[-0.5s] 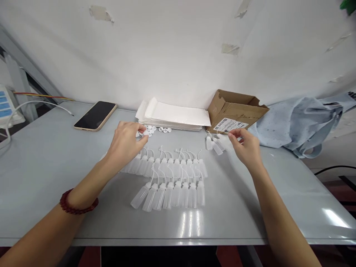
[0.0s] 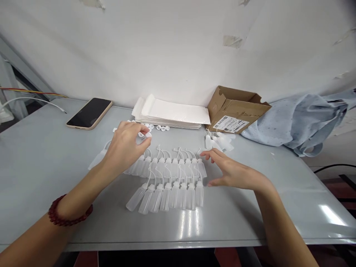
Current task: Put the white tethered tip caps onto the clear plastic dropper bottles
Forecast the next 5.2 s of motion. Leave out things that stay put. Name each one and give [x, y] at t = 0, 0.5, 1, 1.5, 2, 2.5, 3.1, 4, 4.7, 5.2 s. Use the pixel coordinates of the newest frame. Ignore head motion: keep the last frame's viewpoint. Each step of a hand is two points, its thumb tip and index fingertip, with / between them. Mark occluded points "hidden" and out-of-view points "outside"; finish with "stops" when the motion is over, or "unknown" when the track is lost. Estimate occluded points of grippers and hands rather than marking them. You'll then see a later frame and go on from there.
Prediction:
white tip cap: [149, 135] [148, 134] [162, 145] [178, 161] [185, 166] [186, 171] [187, 178] [184, 176] [186, 175] [189, 177]
clear plastic dropper bottle: [202, 168] [202, 166] [212, 147] [207, 165] [197, 175] [193, 178] [191, 182] stops
left hand: [149, 137]/[148, 135] [149, 137]/[148, 135] [163, 148]/[163, 147] [178, 162]/[180, 160] [183, 167]/[188, 169] [185, 174]/[184, 174] [183, 178]/[187, 184] [182, 177]/[190, 180] [187, 178]/[189, 175] [185, 180]/[191, 182]
right hand: [209, 183]/[201, 160] [206, 176]/[199, 160] [213, 160]/[208, 142] [204, 153]/[199, 159] [194, 169]/[193, 175] [189, 173]/[192, 180] [176, 182]/[187, 187] [185, 162]/[189, 181] stops

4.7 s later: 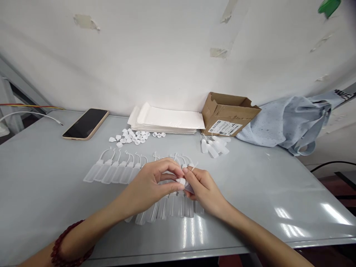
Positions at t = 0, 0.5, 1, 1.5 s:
left hand: [183, 184]/[184, 181] [181, 186]/[187, 189] [181, 182]/[188, 180] [184, 182]/[181, 190]

